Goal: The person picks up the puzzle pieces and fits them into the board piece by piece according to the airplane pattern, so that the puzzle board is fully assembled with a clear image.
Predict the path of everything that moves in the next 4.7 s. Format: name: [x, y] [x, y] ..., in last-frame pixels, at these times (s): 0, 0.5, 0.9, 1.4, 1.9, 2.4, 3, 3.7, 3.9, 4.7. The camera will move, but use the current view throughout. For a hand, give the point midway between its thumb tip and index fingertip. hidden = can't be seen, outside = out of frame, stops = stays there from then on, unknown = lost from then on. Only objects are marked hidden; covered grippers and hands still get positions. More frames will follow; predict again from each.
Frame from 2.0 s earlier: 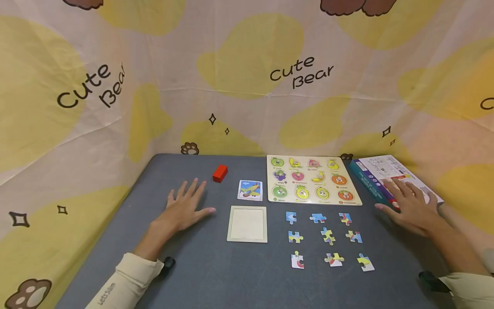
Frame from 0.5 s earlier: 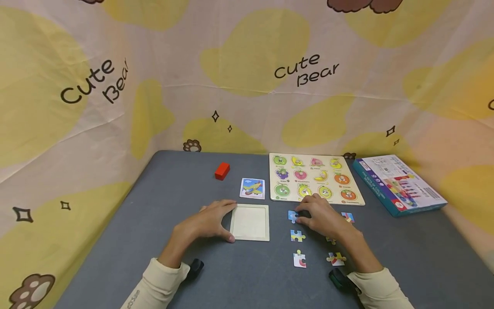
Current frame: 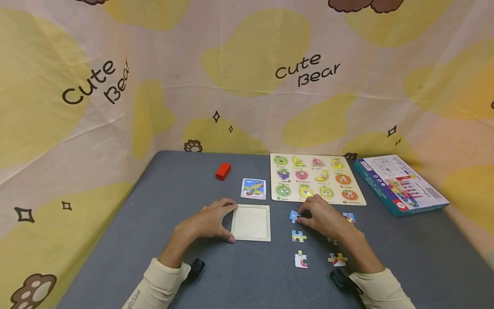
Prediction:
light blue corner jigsaw piece: [295, 216] [284, 216] [266, 215] [249, 215] [242, 214] stops
right hand: [295, 219] [285, 219] [267, 218] [251, 216] [244, 215] [241, 212] [242, 212] [263, 212] [276, 212] [311, 212]

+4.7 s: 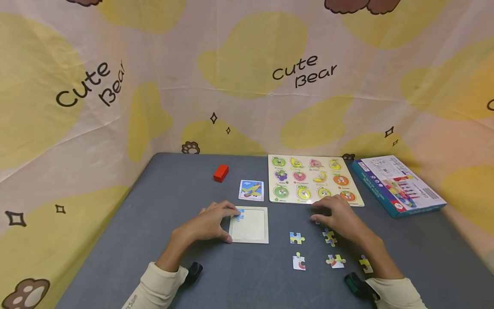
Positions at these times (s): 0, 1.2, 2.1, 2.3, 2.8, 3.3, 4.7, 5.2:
blue sky edge jigsaw piece: [318, 220] [319, 219] [305, 217] [296, 218] [274, 215] [257, 213] [247, 212] [250, 212]
right hand: [309, 213] [318, 221] [304, 221] [295, 222] [273, 219] [256, 216] [246, 215] [247, 215]

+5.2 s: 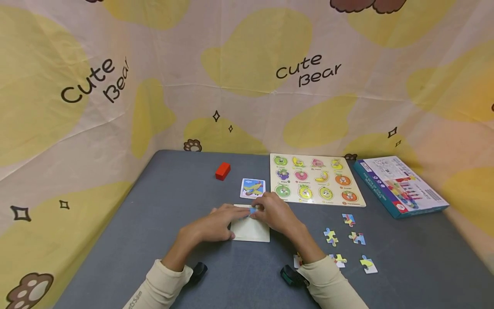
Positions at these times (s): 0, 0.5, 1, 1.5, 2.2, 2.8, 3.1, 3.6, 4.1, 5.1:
blue and red corner jigsaw piece: [349, 219] [349, 219] [349, 219] [349, 219] [349, 219] [349, 219] [349, 220] [349, 220] [346, 219] [294, 215]
right hand: [249, 213] [251, 212] [267, 214] [300, 216] [338, 217] [350, 219] [348, 220] [348, 223] [344, 222] [294, 219]

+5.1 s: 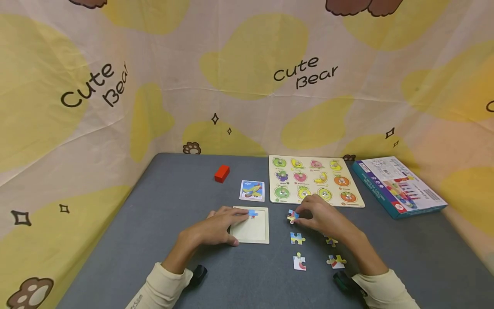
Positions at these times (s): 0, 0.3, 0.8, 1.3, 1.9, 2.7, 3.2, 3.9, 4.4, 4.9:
blue and red corner jigsaw piece: [293, 216] [280, 215] [264, 216] [261, 215] stops
right hand: [293, 220] [280, 219] [265, 219] [260, 219] [258, 217] [258, 217] [261, 218] [289, 230] [297, 240] [296, 241]

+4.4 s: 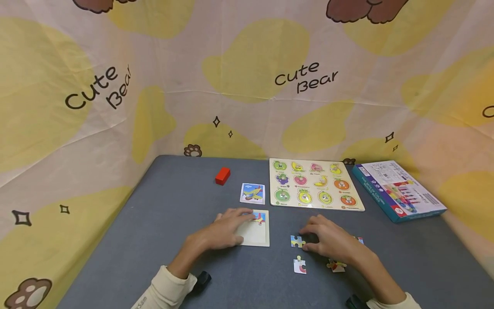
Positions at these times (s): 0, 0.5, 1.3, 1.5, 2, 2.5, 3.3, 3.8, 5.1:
blue and yellow edge jigsaw piece: [297, 241] [297, 241] [296, 239] [289, 237] [269, 231] [253, 229] [241, 227] stops
left hand: [246, 228] [239, 230] [237, 229] stops
right hand: [298, 243] [296, 244] [295, 244] [289, 241] [270, 235] [254, 231] [241, 229] stops

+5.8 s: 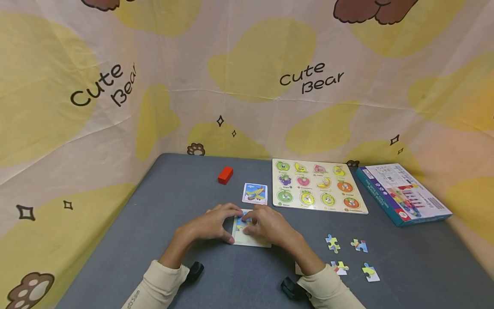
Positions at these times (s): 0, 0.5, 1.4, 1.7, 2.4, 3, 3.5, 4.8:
right hand: [241, 228] [242, 226] [243, 225] [251, 223] [295, 230] [325, 238] [332, 246] [328, 245]

